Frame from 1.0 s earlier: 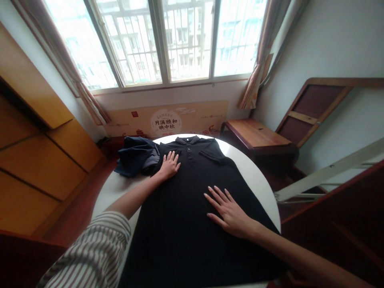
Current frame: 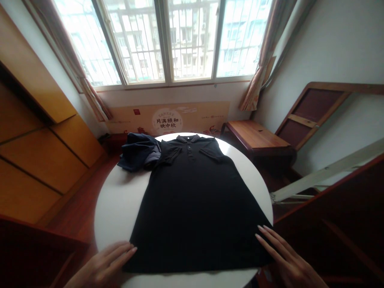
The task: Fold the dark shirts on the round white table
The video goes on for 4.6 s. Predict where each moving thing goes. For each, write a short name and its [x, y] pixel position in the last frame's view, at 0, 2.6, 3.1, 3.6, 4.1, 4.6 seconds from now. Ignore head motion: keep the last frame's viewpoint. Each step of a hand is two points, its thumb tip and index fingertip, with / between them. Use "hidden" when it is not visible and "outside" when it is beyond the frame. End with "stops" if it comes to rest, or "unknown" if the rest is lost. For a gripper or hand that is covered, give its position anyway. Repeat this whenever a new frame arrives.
black polo shirt: [198, 200] [202, 187] [198, 167] [196, 166] [195, 166] [199, 199]
left hand: [112, 261]/[139, 252] [118, 180]/[123, 180] unknown

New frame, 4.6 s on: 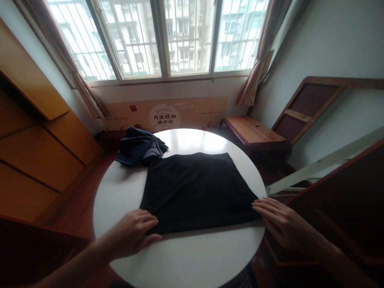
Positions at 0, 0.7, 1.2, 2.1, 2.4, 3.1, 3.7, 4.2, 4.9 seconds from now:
left hand: [157, 227]/[163, 225] [161, 182]/[163, 172] [175, 168]/[176, 159] [197, 162]/[192, 158] [196, 160]/[191, 160] [197, 159]/[190, 159] [196, 159]/[191, 159] stops
right hand: [262, 215]/[246, 208] [224, 180]/[225, 169] [204, 169]/[203, 162] [206, 222]/[200, 216] [199, 222]/[195, 219] [203, 233]/[196, 218] [211, 225]/[199, 218] [205, 222]/[199, 218] [231, 212]/[232, 195]

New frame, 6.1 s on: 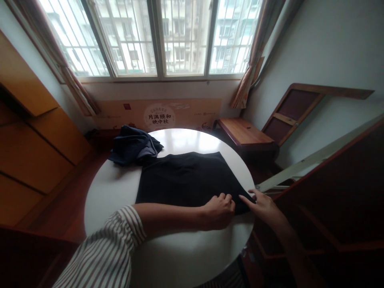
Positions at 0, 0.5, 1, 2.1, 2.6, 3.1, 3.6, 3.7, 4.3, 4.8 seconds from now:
left hand: [234, 218]/[231, 206] [189, 155]/[185, 154] [191, 155]/[189, 154] [178, 149]/[177, 150] [187, 159]/[182, 156] [191, 149]/[188, 148] [188, 151]/[184, 152] [183, 155]/[178, 156] [190, 158]/[185, 158] [199, 152]/[197, 149]
right hand: [241, 195]/[247, 191] [197, 223]/[190, 209] [196, 214]/[188, 210] [226, 203]/[224, 196] [222, 203]/[215, 189] [228, 206]/[220, 191] [234, 211]/[218, 200] [230, 210]/[213, 200] [216, 204]/[205, 199] [219, 206]/[205, 198]

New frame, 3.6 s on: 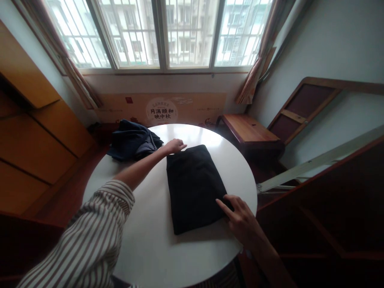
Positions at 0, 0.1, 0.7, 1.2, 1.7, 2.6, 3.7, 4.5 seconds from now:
left hand: [188, 147]/[184, 149] [184, 152]/[178, 153] [191, 155]/[185, 154] [200, 149]/[198, 146] [193, 149]/[186, 150] [184, 153]/[180, 158] [183, 145]/[182, 145] [193, 153]/[193, 147]
right hand: [233, 212]/[217, 199] [229, 211]/[212, 199] [215, 203]/[204, 198] [218, 206]/[204, 198] [216, 208]/[203, 202] [198, 217]/[192, 210] [200, 210]/[196, 203] [198, 248]/[183, 221]

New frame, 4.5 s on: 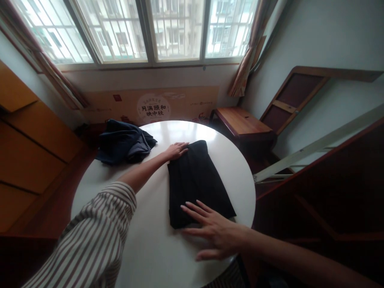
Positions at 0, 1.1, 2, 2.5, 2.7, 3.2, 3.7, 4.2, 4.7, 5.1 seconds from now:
black polo shirt: [197, 183] [184, 131] [181, 167] [179, 168] [181, 167] [180, 165] [181, 168] stops
left hand: [188, 150]/[189, 144] [161, 140]/[172, 138] [173, 192]/[174, 191] [166, 184]/[166, 188] [161, 147]/[162, 150] [158, 136]/[159, 138] [181, 148]/[184, 143] [179, 146]/[181, 141] [179, 146]/[181, 141] [180, 142]/[180, 138]
right hand: [200, 251]/[183, 224] [210, 140]/[204, 124] [201, 189]/[197, 185] [198, 191]/[198, 195] [182, 192]/[178, 190] [172, 191]/[163, 187] [165, 186]/[171, 187] [193, 174]/[190, 164] [174, 201]/[164, 185] [172, 221]/[163, 194]

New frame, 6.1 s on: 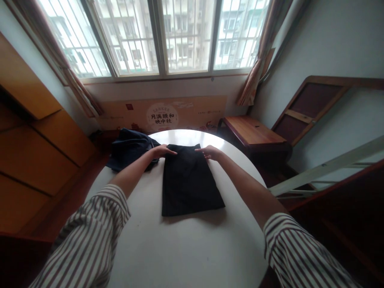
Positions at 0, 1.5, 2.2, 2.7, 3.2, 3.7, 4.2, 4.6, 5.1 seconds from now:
black polo shirt: [190, 180] [183, 208] [186, 201] [188, 194] [187, 190] stops
left hand: [177, 154]/[176, 152] [185, 171]/[189, 165] [196, 164]/[197, 155] [197, 156]/[196, 151] [197, 151]/[194, 148] [189, 148]/[189, 146] [184, 230]/[176, 217] [177, 225]/[166, 229] [171, 196]/[163, 207]
right hand: [193, 149]/[199, 151] [174, 223]/[167, 203] [170, 247]/[156, 238] [176, 197]/[172, 183] unknown

